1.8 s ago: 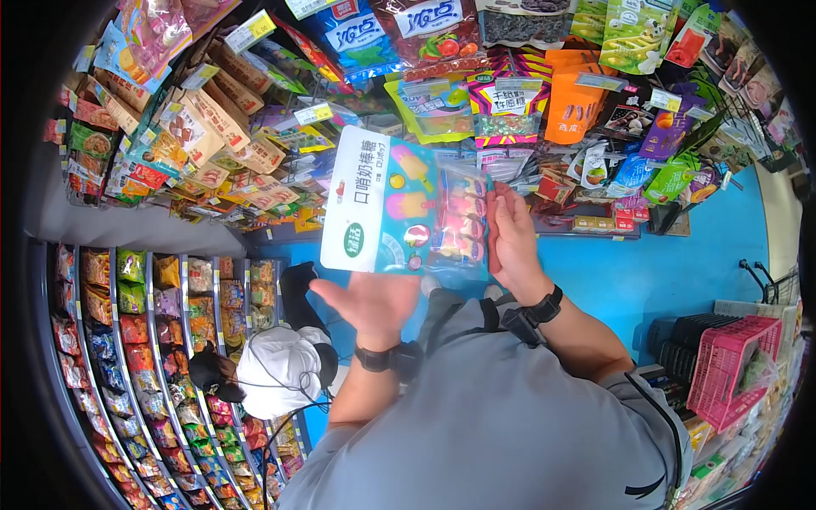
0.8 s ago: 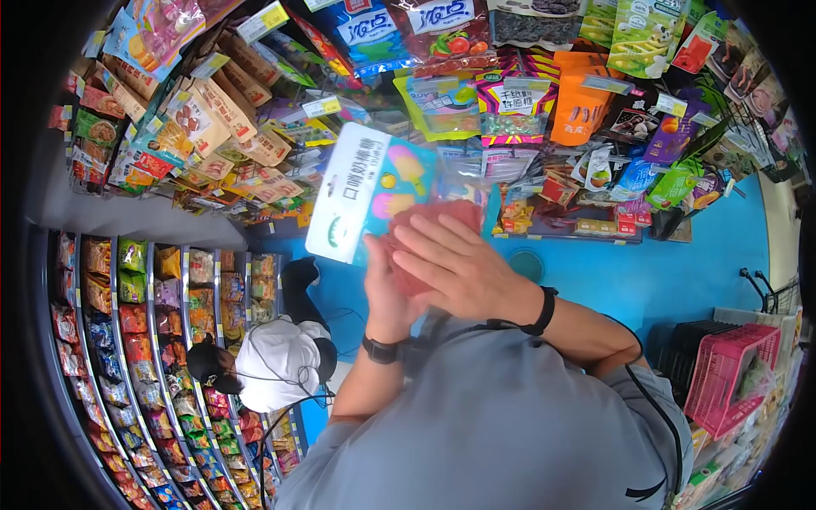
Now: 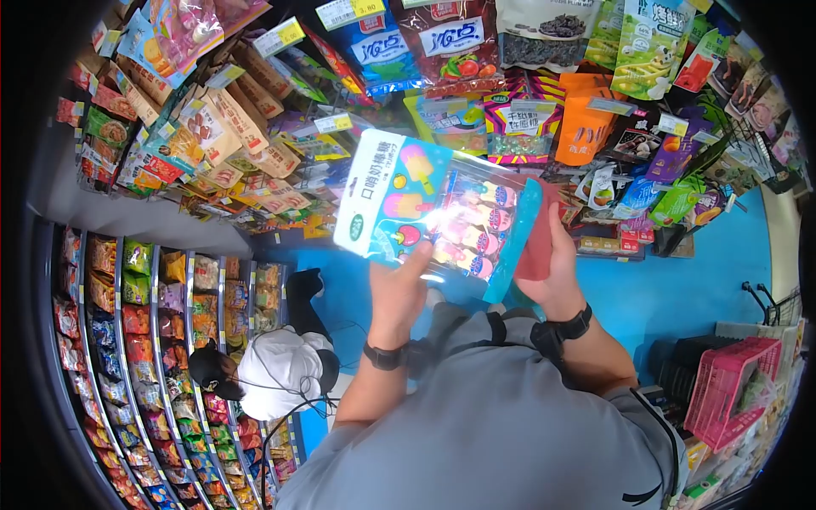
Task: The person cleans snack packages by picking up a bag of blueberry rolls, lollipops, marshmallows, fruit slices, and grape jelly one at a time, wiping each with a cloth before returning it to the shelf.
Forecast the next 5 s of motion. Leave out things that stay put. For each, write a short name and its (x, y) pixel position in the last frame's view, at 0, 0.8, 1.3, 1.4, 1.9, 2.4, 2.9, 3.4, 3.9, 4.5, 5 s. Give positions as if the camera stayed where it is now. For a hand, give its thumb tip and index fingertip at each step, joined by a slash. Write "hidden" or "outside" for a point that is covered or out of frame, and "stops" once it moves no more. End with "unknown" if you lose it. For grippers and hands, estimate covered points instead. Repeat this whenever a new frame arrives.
teal and white lollipop bag: (436, 214) (467, 196) (496, 222) (484, 238) (476, 251) (470, 233) (467, 219) (459, 217) (483, 223) (446, 215) (504, 247)
dark red cloth: (538, 236) (471, 221) (448, 246) (456, 224) (458, 224) (441, 257) (443, 268) (456, 255) (436, 266) (530, 229) (545, 260)
left hand: (427, 241)/(413, 211) (422, 241)/(448, 208) (465, 298)/(467, 245) (467, 301)/(468, 244) (459, 310)/(460, 251) (460, 316)/(460, 261) (451, 310)/(456, 266) (453, 306)/(454, 256) (464, 307)/(474, 258) (433, 299)/(428, 246) (473, 307)/(503, 284)
right hand: (555, 201)/(513, 184) (482, 251)/(471, 220) (465, 277)/(449, 244) (476, 251)/(464, 215) (472, 254)/(462, 207) (458, 274)/(440, 234) (464, 287)/(446, 243) (472, 287)/(462, 239) (448, 297)/(428, 251) (542, 208)/(522, 200) (538, 231)/(531, 224)

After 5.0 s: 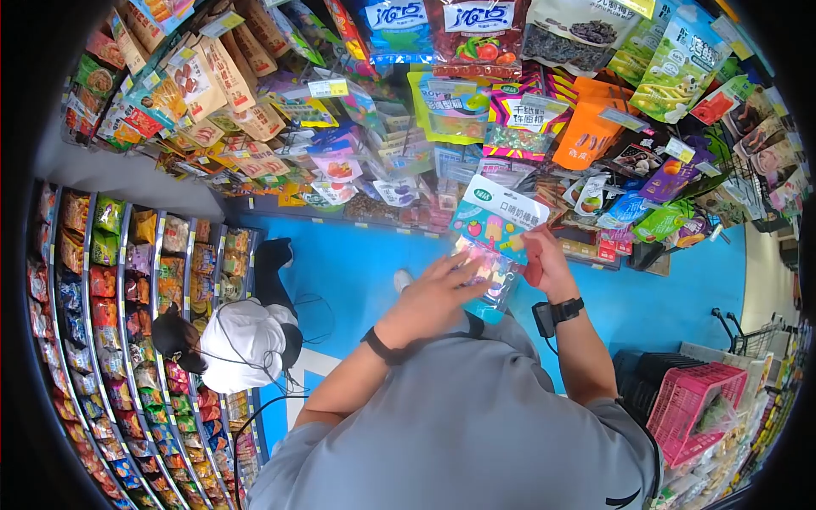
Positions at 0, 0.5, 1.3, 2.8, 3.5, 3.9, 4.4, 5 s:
teal and white lollipop bag: (492, 242) (466, 269) (449, 243) (459, 207) (467, 202) (466, 199) (460, 192) (456, 189)
dark red cloth: (532, 261) (497, 259) (473, 251) (482, 223) (488, 219) (488, 217) (484, 213) (480, 217)
left hand: (454, 302)/(488, 282) (437, 259)/(435, 246) (434, 249)/(436, 249) (412, 290)/(413, 290) (400, 299)/(403, 299) (413, 299)/(415, 299) stops
right hand: (528, 231)/(521, 222) (485, 261)/(478, 247) (468, 255)/(472, 235) (479, 208)/(481, 215) (486, 203)/(490, 206) (489, 202)/(490, 207) (485, 198)/(483, 202) (485, 204)/(480, 210)

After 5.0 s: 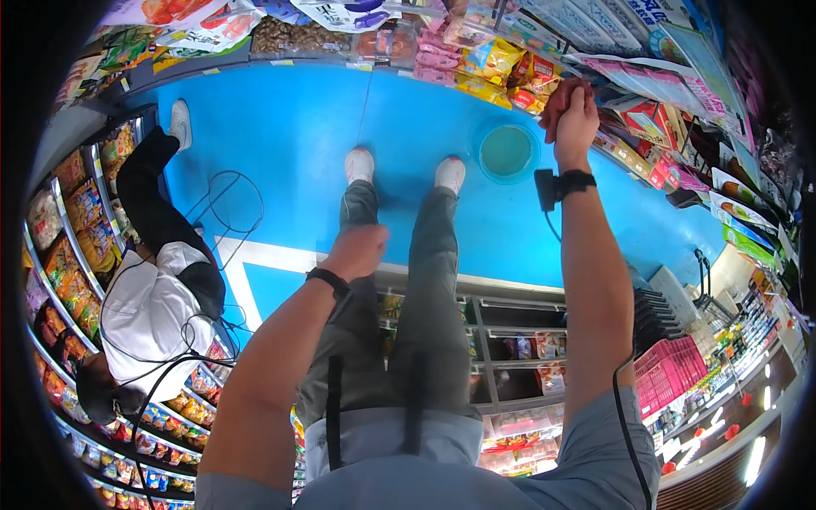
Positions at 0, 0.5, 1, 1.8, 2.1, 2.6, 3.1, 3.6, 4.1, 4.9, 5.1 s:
dark red cloth: (557, 107) (487, 86) (474, 55) (479, 91) (481, 121) (523, 342) outside outside hidden hidden hidden
clear marshmallow bag with dotted top: (469, 29) (469, 29) (469, 29) (473, 41) (476, 77) (495, 268) (522, 507) outside outside outside outside
left hand: (381, 242)/(385, 237) (366, 248)/(367, 241) (354, 257)/(355, 250) (367, 260)/(368, 251) (371, 264)/(370, 254) (466, 431)/(470, 398) outside outside outside unknown
right hand: (577, 85)/(561, 91) (484, 83)/(497, 56) (464, 50)/(484, 37) (474, 58)/(482, 45) (474, 113)/(474, 96) (518, 346)/(514, 326) outside outside unknown

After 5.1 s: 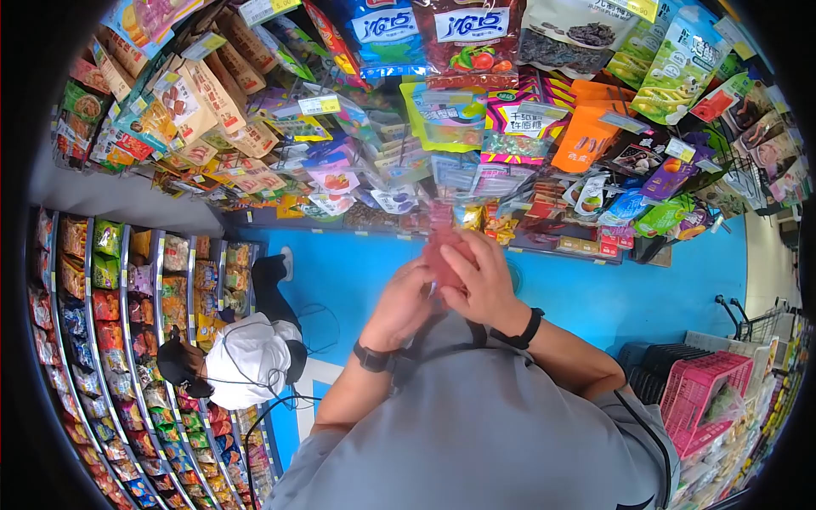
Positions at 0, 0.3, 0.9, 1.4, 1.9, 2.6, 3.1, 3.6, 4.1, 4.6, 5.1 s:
dark red cloth: (445, 258) (460, 256) (468, 251) (494, 260) (469, 258) (459, 273) (471, 271) (489, 248) (470, 234) (427, 285) (442, 280)
clear marshmallow bag with dotted top: (433, 286) (436, 262) (437, 261) (441, 254) (373, 219) (400, 231) (409, 217) (457, 277) (453, 297) (405, 268) (342, 272)
left hand: (432, 266)/(453, 252) (431, 262)/(448, 243) (415, 259)/(441, 237) (380, 245)/(415, 225) (441, 264)/(413, 231) (425, 270)/(431, 241) (387, 244)/(401, 217) (470, 323)/(444, 238) (468, 354)/(458, 254) (397, 279)/(404, 210) (331, 294)/(299, 233)
right hand: (445, 287)/(444, 247) (460, 266)/(467, 229) (462, 267)/(476, 225) (505, 232)/(480, 225) (474, 249)/(463, 233) (455, 294)/(451, 233) (478, 269)/(467, 245) (482, 263)/(490, 213) (470, 262)/(472, 200) (430, 324)/(416, 277) (435, 292)/(421, 251)

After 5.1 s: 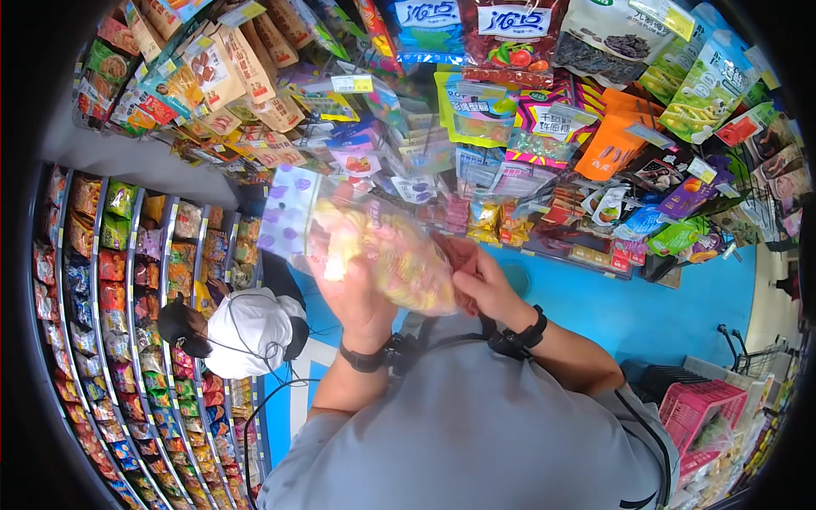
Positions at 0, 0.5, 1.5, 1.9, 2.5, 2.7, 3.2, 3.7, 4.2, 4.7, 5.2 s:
dark red cloth: (459, 268) (425, 254) (395, 293) (359, 299) (386, 288) (399, 300) (324, 310) (407, 311) (429, 277) (463, 256) (474, 259)
clear marshmallow bag with dotted top: (365, 245) (327, 219) (297, 209) (360, 248) (333, 277) (353, 292) (336, 315) (372, 288) (413, 266) (446, 244) (458, 244)
left hand: (352, 264)/(324, 202) (395, 279)/(375, 212) (334, 273)/(329, 230) (341, 291)/(334, 225) (326, 291)/(334, 252) (337, 305)/(348, 262) (336, 334)/(370, 285) (362, 285)/(362, 277) (410, 271)/(411, 266) (438, 250)/(437, 248) (455, 255)/(455, 255)
right hand: (451, 279)/(441, 237) (417, 235)/(403, 216) (423, 278)/(404, 255) (397, 256)/(360, 237) (377, 274)/(395, 254) (389, 294)/(402, 271) (339, 315)/(320, 287) (405, 318)/(405, 287) (423, 280)/(429, 264) (464, 259)/(462, 247) (473, 264)/(470, 257)

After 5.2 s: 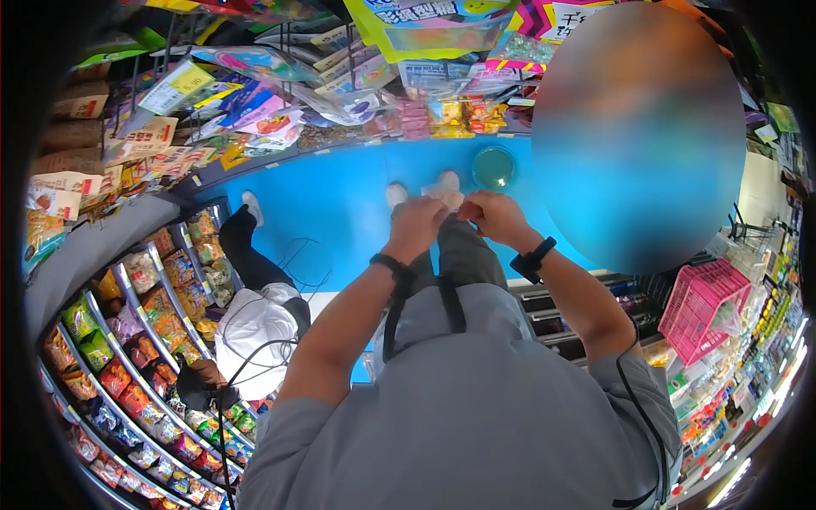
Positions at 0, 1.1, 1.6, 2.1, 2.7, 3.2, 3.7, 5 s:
dark red cloth: (469, 213) (433, 204) (438, 153) (434, 141) (430, 125) (428, 123) (431, 119) (428, 116)
clear marshmallow bag with dotted top: (442, 198) (414, 190) (430, 135) (422, 127) (417, 124) (414, 121) (418, 118) (419, 107)
left hand: (443, 214)/(442, 211) (401, 199)/(402, 197) (395, 202)/(395, 199) (392, 204)/(393, 202) (379, 217)/(379, 215) (387, 223)/(388, 220) stops
right hand: (470, 221)/(464, 212) (427, 191)/(426, 189) (437, 145)/(435, 140) (428, 123)/(438, 118) (430, 108)/(426, 113) (429, 105)/(424, 109) (432, 103)/(431, 97) (434, 94)/(428, 89)

